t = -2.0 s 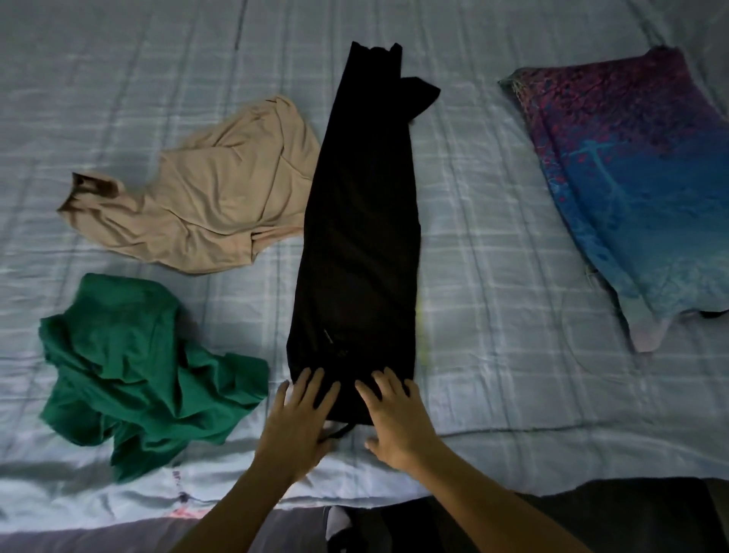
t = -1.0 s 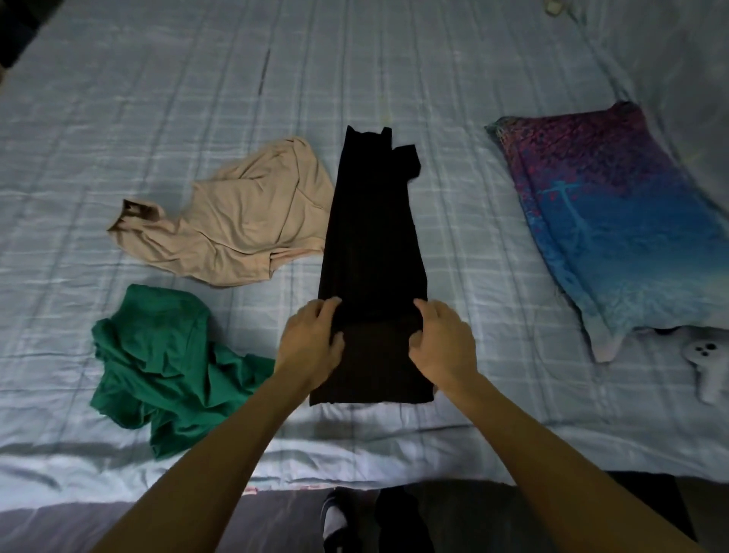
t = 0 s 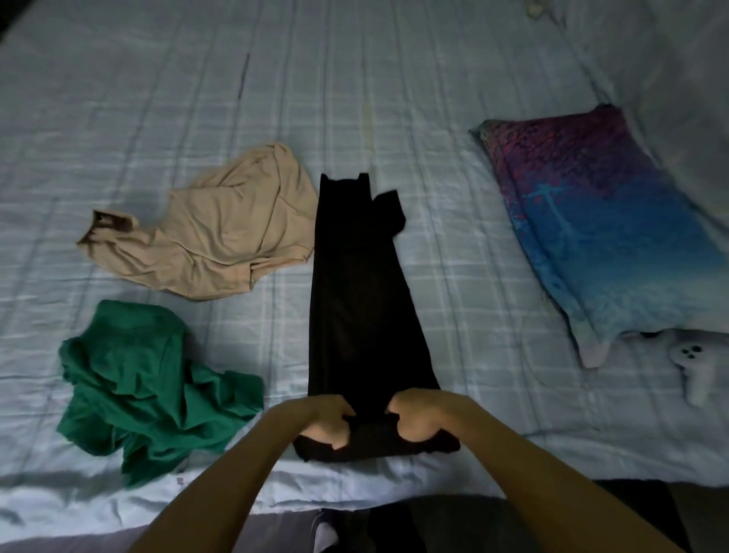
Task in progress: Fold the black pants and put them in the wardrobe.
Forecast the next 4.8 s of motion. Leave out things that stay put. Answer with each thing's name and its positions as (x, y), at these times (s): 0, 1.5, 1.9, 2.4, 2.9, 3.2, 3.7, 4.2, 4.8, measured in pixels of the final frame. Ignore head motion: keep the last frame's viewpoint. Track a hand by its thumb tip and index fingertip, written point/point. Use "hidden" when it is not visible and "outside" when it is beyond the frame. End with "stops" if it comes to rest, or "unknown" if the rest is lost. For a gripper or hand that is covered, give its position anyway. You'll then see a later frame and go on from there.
black pants: (364, 331) (366, 316) (366, 306) (357, 261) (352, 227) (350, 223) (329, 232) outside hidden
left hand: (335, 438)/(352, 427) (337, 340)/(346, 323) (350, 389)/(346, 339) (341, 286)/(336, 274) (348, 286)/(337, 241) (346, 263)/(340, 224) (296, 265)/(309, 233) outside unknown
right hand: (407, 422)/(390, 417) (391, 340)/(381, 329) (381, 372)/(373, 327) (374, 280)/(372, 263) (364, 284)/(356, 235) (362, 262)/(353, 228) (366, 268)/(340, 233) outside unknown

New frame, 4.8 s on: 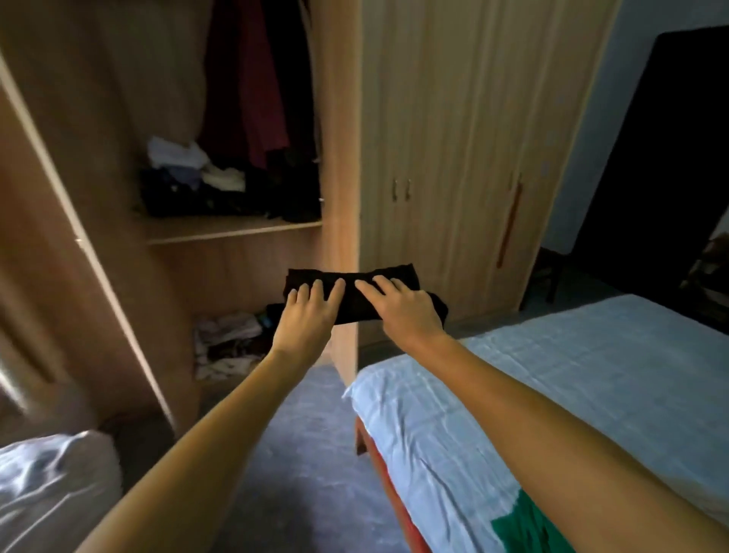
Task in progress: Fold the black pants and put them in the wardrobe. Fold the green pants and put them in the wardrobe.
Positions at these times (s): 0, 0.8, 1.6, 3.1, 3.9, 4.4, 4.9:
black pants: (353, 295) (255, 209) (204, 203) (190, 199) hidden hidden hidden
left hand: (319, 322)/(334, 279) (235, 223)/(240, 195) (188, 221)/(191, 205) (212, 215)/(207, 209) (392, 318)/(396, 311) (503, 451)/(514, 439) (535, 490)/(544, 484)
right hand: (395, 324)/(366, 290) (285, 224)/(263, 207) (220, 205)/(205, 192) (221, 213)/(226, 206) (413, 328)/(426, 327) (555, 514)/(578, 523) (592, 550)/outside

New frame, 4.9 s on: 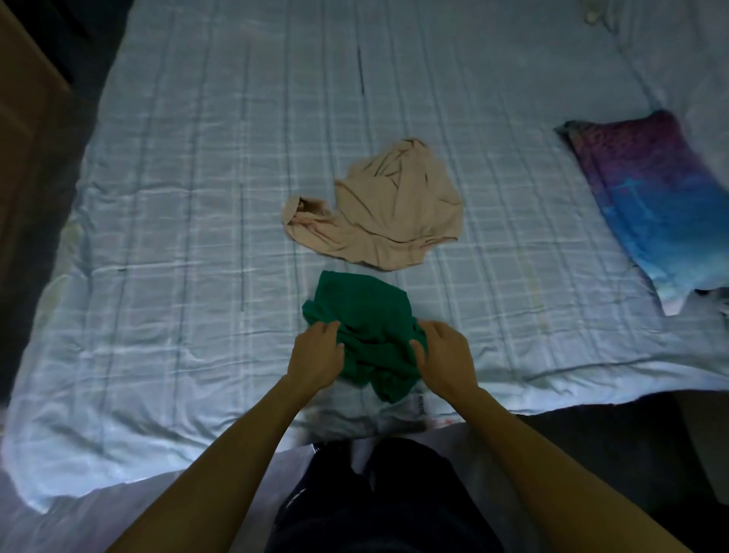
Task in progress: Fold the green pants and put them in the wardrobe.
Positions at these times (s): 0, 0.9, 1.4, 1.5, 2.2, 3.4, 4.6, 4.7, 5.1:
green pants: (368, 328) (377, 310) (396, 269) (411, 260) (494, 260) (456, 263) (568, 207) (578, 201) (573, 195)
left hand: (341, 342)/(336, 321) (349, 320)/(358, 316) (421, 142)/(439, 137) (441, 116)/(459, 100) (467, 225)/(457, 193) (421, 233)/(424, 230) outside outside (565, 42)/(570, 46)
right hand: (413, 339)/(418, 328) (372, 364)/(379, 337) (421, 215)/(415, 220) (457, 187)/(446, 188) (615, 199)/(622, 184) (426, 263)/(432, 253) (585, 136)/(590, 125) (599, 155)/(601, 141) (641, 152)/(631, 157)

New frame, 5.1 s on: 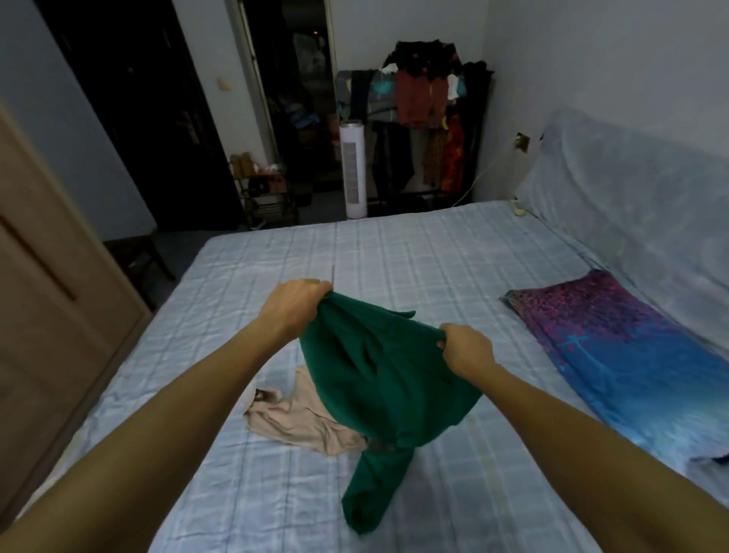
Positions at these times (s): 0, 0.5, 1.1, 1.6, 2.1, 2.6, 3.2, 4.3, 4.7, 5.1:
green pants: (382, 382) (363, 289) (383, 256) (409, 452) (404, 457) (359, 453) (357, 454) (387, 264) (421, 176) (416, 227)
left hand: (313, 297)/(326, 295) (296, 227)/(306, 229) (306, 253)/(316, 240) outside (416, 547)/(417, 513) outside outside (366, 208)/(368, 209) (380, 80)/(379, 78) (390, 207)/(395, 198)
right hand: (444, 339)/(445, 342) (446, 221)/(448, 225) (471, 242)/(468, 235) outside (488, 540)/(513, 544) outside/(339, 534) outside (418, 202)/(406, 202) (442, 75)/(423, 59) (459, 212)/(443, 196)

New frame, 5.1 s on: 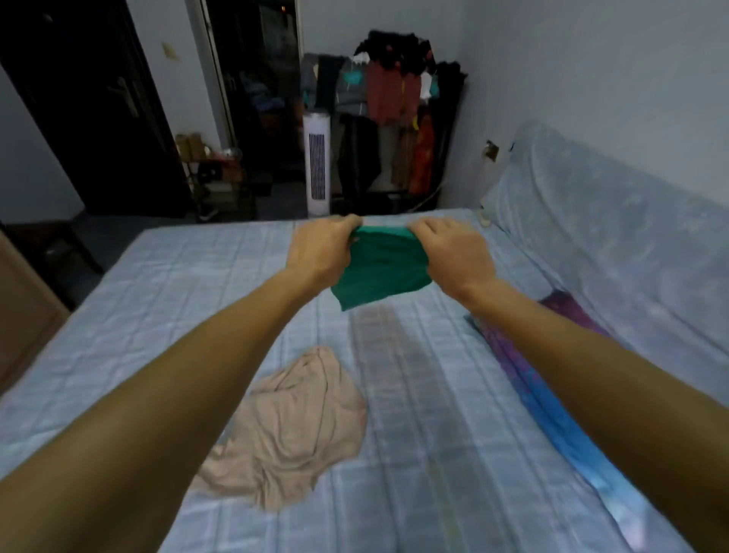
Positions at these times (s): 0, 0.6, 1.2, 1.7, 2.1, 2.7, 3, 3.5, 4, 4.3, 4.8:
green pants: (382, 265) (362, 518) (362, 462) (363, 482) (362, 524) (364, 499) (358, 492) (359, 476) (336, 462) (205, 483) hidden
left hand: (351, 236)/(357, 225) outside outside/(342, 542) outside (332, 543)/(339, 526) outside (341, 504)/(338, 497) (355, 525)/(346, 475) (321, 512)/(321, 466) outside/(175, 499) unknown
right hand: (436, 250)/(417, 228) outside outside/(377, 552) outside (397, 551)/(384, 517) outside/(377, 550) (377, 486)/(376, 480) (371, 515)/(363, 464) (364, 487)/(351, 456) (251, 516)/(228, 477) unknown

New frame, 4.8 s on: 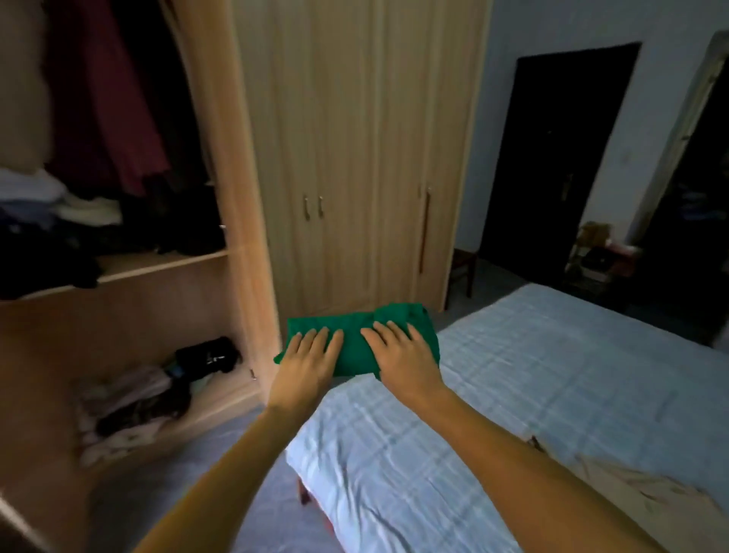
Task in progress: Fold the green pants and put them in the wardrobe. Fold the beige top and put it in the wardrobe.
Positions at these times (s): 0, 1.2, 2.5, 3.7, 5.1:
green pants: (354, 341) (94, 255) (48, 256) hidden hidden
left hand: (324, 386)/(332, 339) (73, 274)/(76, 259) (42, 272)/(34, 256) (269, 281)/(282, 281) (615, 482)/(614, 474)
right hand: (385, 375)/(372, 339) (129, 268)/(107, 252) (55, 262)/(57, 252) (291, 291)/(306, 287) outside

